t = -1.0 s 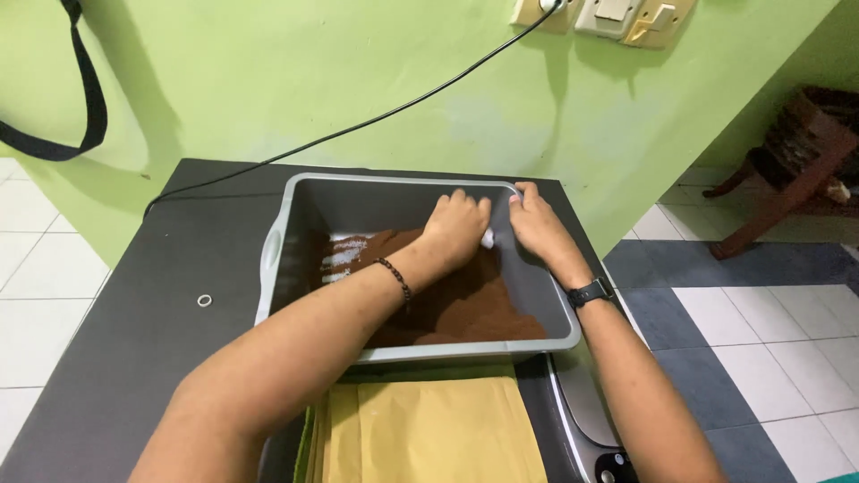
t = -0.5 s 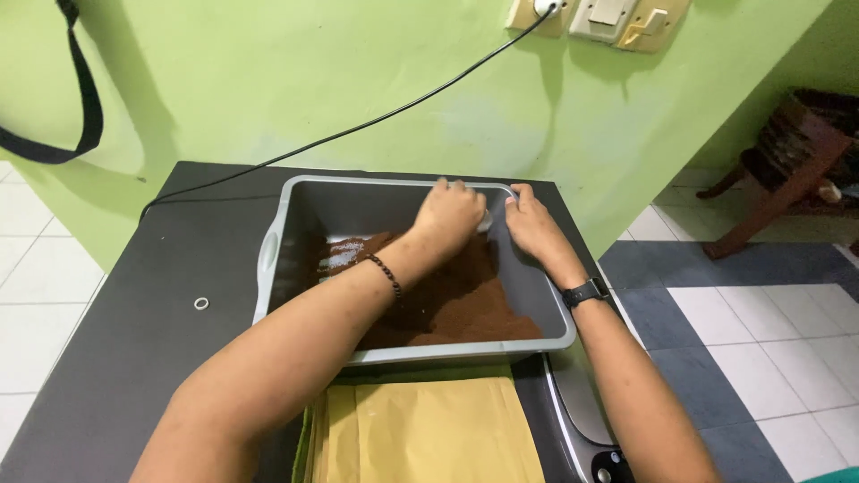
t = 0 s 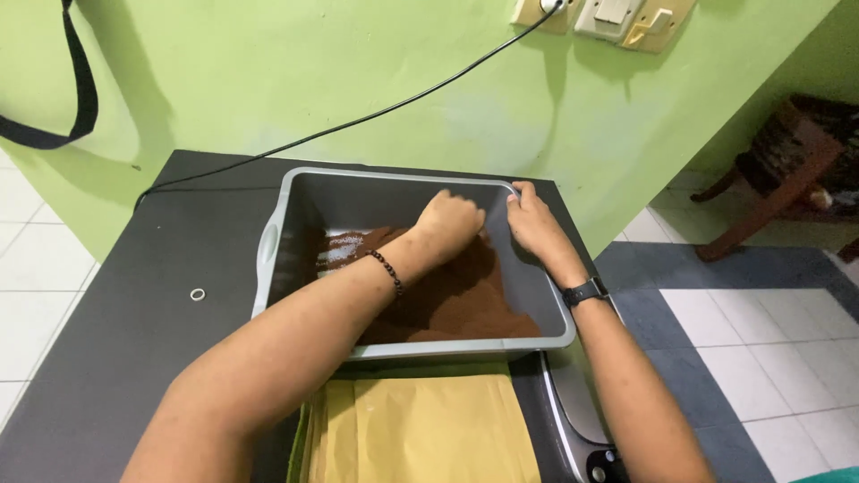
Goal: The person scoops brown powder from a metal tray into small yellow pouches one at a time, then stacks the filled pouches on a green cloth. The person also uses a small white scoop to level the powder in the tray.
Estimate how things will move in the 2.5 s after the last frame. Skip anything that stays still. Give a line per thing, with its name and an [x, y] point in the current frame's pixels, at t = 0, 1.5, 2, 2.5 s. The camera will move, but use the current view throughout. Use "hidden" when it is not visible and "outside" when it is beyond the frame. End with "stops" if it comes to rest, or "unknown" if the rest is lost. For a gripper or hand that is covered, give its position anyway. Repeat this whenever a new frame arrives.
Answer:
small white scoop: [482, 233] [480, 245] [488, 245] [494, 253]

